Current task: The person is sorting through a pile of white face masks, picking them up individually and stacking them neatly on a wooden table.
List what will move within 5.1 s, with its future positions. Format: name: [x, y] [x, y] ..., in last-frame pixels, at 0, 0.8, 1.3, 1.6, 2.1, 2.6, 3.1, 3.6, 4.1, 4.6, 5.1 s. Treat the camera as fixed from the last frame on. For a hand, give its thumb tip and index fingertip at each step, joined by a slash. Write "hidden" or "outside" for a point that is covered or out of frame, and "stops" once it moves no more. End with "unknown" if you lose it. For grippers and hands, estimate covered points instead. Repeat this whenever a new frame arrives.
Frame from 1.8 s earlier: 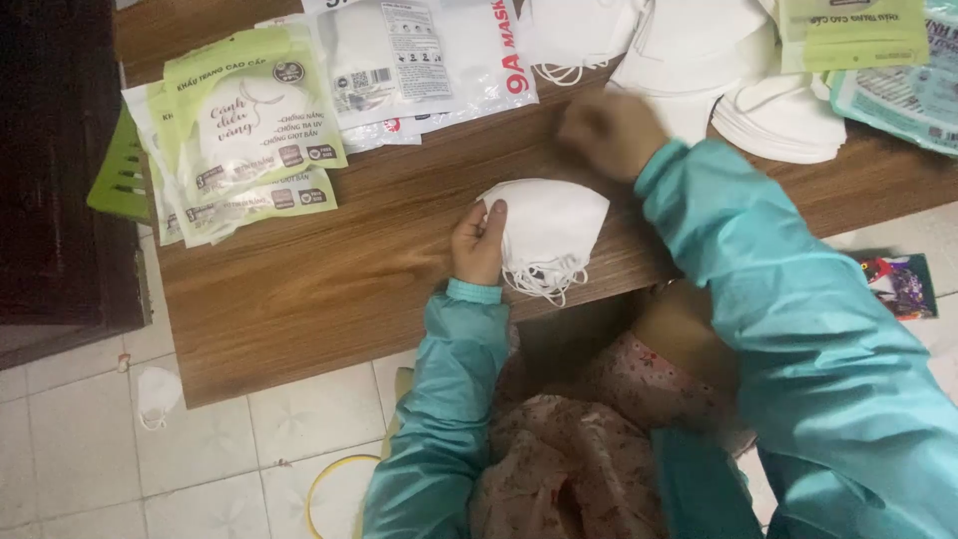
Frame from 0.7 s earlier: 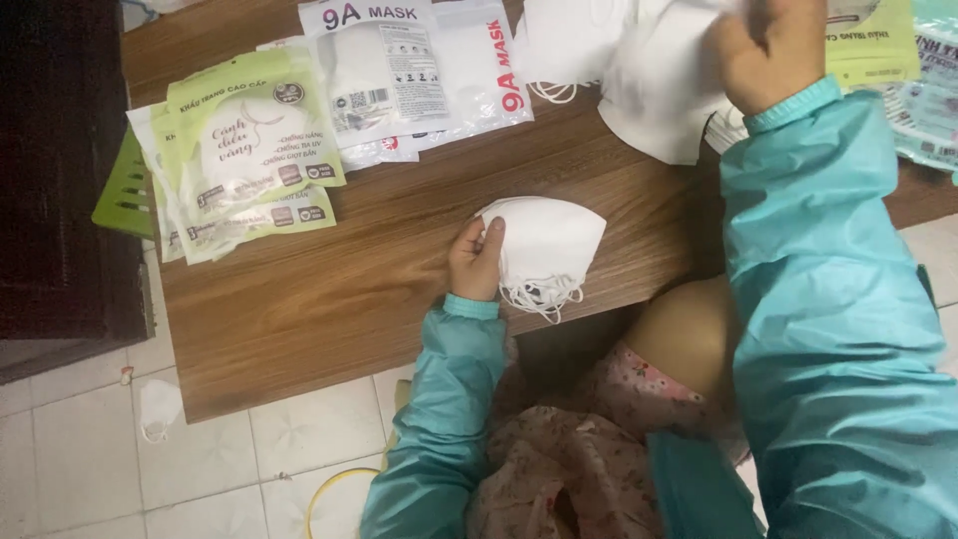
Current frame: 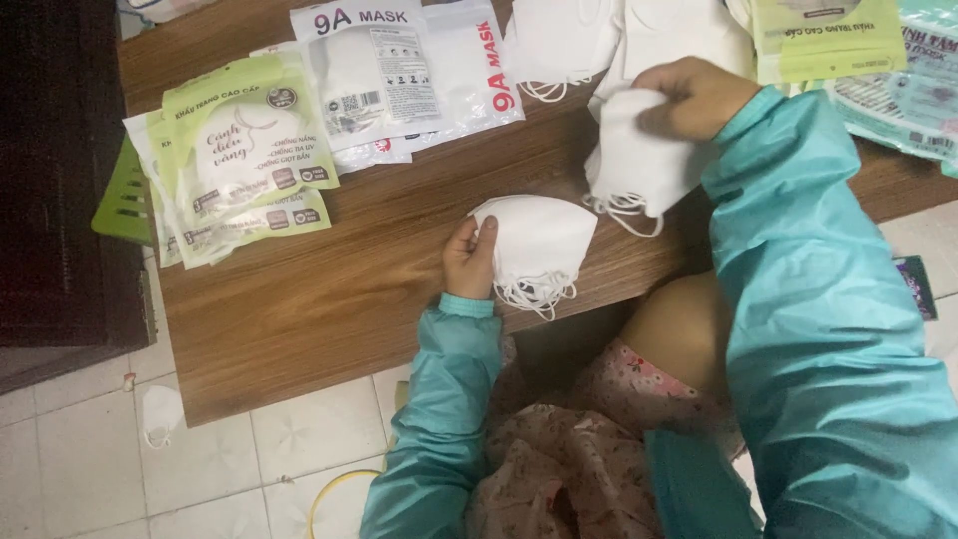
stack of white face masks: [534, 241] [534, 241] [534, 241] [534, 241] [534, 241] [534, 241] [534, 241] [534, 241] [534, 241] [534, 241] [618, 182]
small bunch of white face masks: [647, 154] [592, 162] [592, 162] [592, 162] [592, 162] [592, 162] [592, 162] [592, 162] [592, 162] [592, 162] hidden
white face mask: hidden hidden hidden hidden hidden hidden [607, 152] [609, 138] [548, 236] [541, 238] [622, 174]
left hand: [491, 225]/[490, 215] [491, 223]/[489, 213] [496, 221]/[495, 211] [497, 224]/[498, 213] [498, 224]/[497, 212] [498, 223]/[498, 213] [498, 224]/[498, 212] [498, 225]/[497, 214] [497, 220]/[500, 209] [503, 221]/[498, 211] [587, 158]/[577, 152]
right hand: [653, 126]/[630, 112] [629, 148]/[622, 107] [633, 147]/[626, 124] [632, 150]/[627, 123] [632, 133]/[636, 121] [628, 125]/[628, 121] [622, 129]/[628, 123] [632, 112]/[633, 97] [560, 214]/[554, 198] [561, 198]/[557, 184] [657, 103]/[656, 92]

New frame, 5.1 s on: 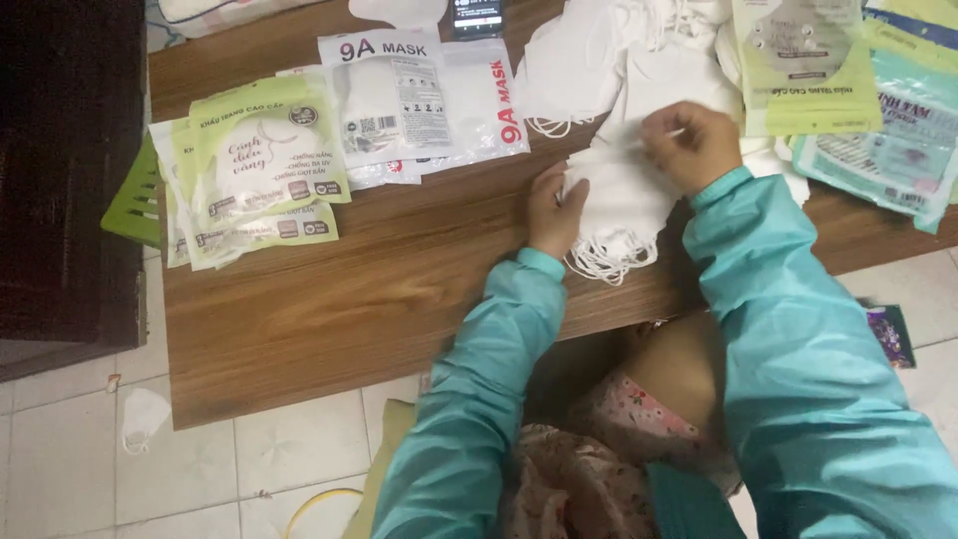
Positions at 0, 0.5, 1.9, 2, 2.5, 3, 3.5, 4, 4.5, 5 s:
white face mask: hidden hidden hidden hidden [604, 191] [603, 190] [596, 164] [530, 247] [527, 254] [523, 255]
left hand: [584, 184]/[574, 178] [494, 208]/[473, 193] [485, 237]/[492, 230] [487, 236]/[492, 231] [483, 235]/[487, 230] [481, 237]/[486, 231] [485, 239]/[486, 233] [473, 233]/[484, 234] [483, 234]/[492, 232] [481, 237]/[490, 233]
right hand: [651, 136]/[650, 126] [603, 189]/[607, 156] [536, 253]/[529, 217] [527, 254]/[522, 219] [607, 192]/[614, 152] [610, 187]/[609, 161] [609, 150]/[610, 136] [539, 227]/[542, 219] [532, 234]/[532, 227] [578, 192]/[576, 169]

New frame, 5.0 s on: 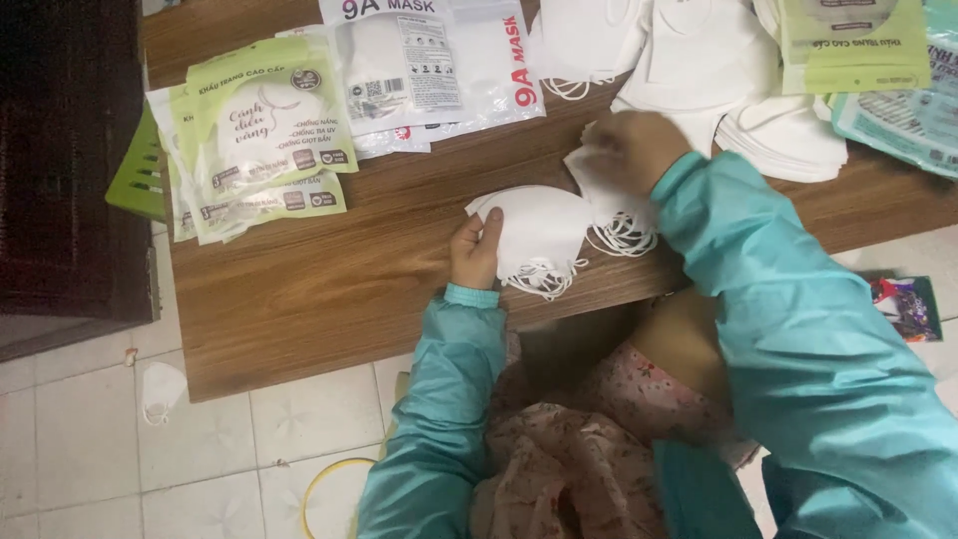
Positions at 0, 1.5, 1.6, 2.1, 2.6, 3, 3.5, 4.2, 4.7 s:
white face mask: [612, 180] [570, 177] [554, 210] [539, 227] [538, 226] [538, 226] [538, 226] hidden hidden
white face mask: hidden hidden hidden hidden [618, 168] [618, 168] [617, 127] [540, 217] [537, 223]
right hand: [593, 165]/[592, 141] [585, 167]/[580, 139] [562, 194]/[558, 169] [542, 210]/[538, 189] [633, 164]/[632, 125] [638, 161]/[632, 134] [640, 104]/[645, 91] [555, 193]/[555, 183] [570, 183]/[568, 172]

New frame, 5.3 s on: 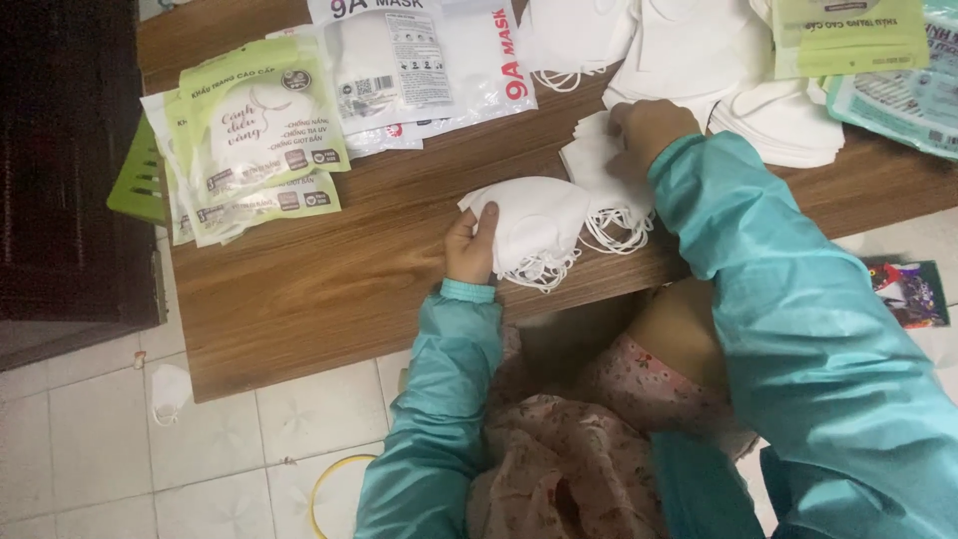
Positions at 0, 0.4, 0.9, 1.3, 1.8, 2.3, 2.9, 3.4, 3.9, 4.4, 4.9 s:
white face mask: [611, 165] [600, 111] [542, 220] [535, 229] [532, 224] [532, 224] [532, 224] hidden hidden hidden hidden
white face mask: hidden hidden hidden hidden [608, 164] [608, 164] [580, 155] [542, 223] stops
right hand: [624, 166]/[617, 138] [618, 97]/[623, 84] [543, 200]/[544, 186] [526, 209]/[530, 196] [602, 160]/[604, 124] [609, 159]/[607, 139] [583, 133]/[580, 123] [533, 199]/[533, 187] [610, 158]/[608, 137] [624, 161]/[619, 151] [630, 129]/[625, 112]

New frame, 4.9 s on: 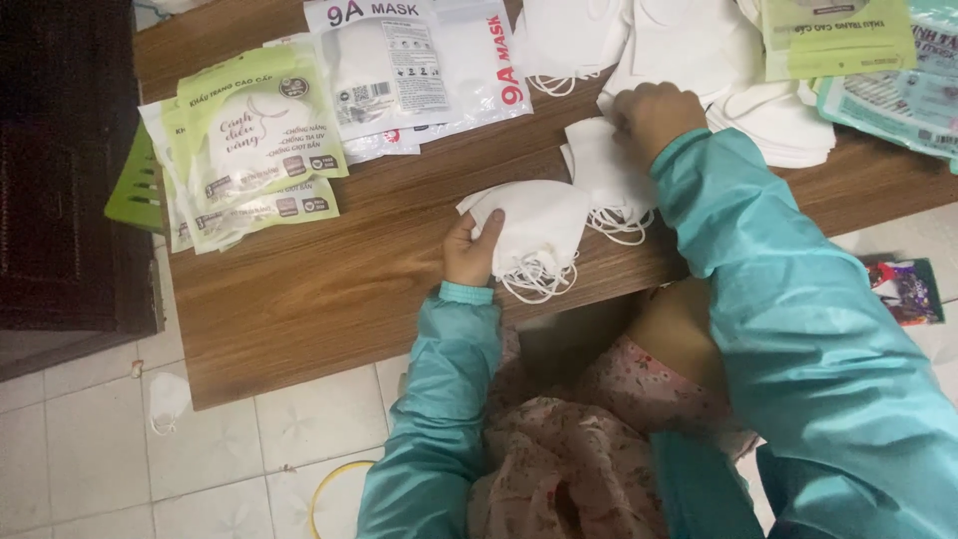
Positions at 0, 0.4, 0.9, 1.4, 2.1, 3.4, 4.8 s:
white face mask: [611, 157] [608, 161] [601, 148] [541, 216] [534, 223] hidden hidden
white face mask: hidden hidden hidden hidden hidden [504, 199] [512, 220]
left hand: [497, 216]/[494, 206] [498, 218]/[495, 207] [496, 219]/[494, 208] [493, 214]/[491, 203] [493, 212]/[492, 206] [478, 199]/[440, 176] [491, 217]/[488, 205]
right hand: [625, 133]/[620, 117] [621, 142]/[614, 126] [617, 125]/[615, 101] [541, 197]/[540, 191] [539, 156]/[536, 149] [593, 171]/[596, 134] [607, 156]/[595, 120]

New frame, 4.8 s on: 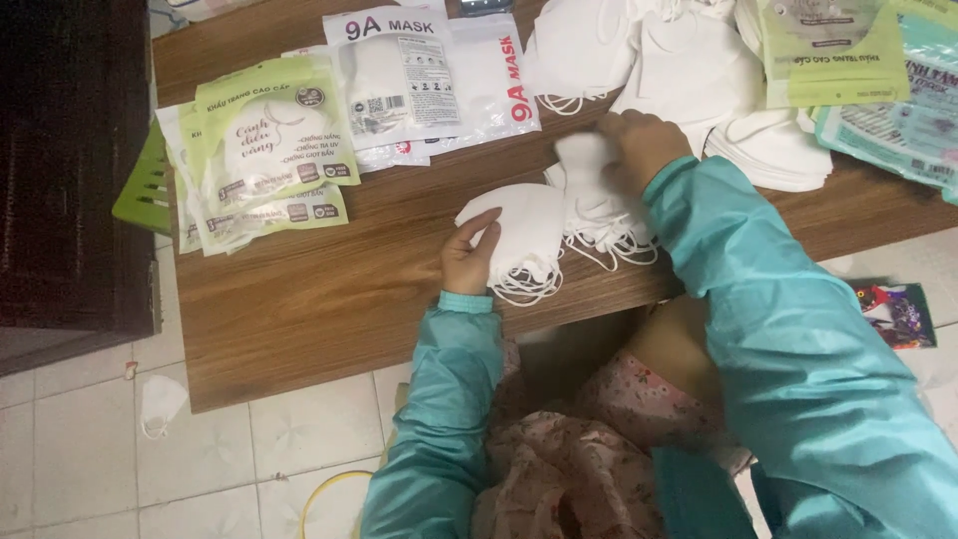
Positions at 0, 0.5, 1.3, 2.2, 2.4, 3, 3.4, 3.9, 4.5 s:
white face mask: [597, 175] [582, 153] [528, 242] stops
left hand: [496, 225]/[494, 213] [497, 227]/[498, 212] [459, 204]/[475, 212] [486, 220]/[489, 214] stops
right hand: [612, 169]/[602, 134] [597, 137]/[592, 128] [524, 217]/[523, 212] [620, 181]/[614, 152] [615, 180]/[611, 149] [617, 181]/[607, 163] [614, 184]/[610, 162] [616, 172]/[613, 149] [614, 190]/[609, 168]

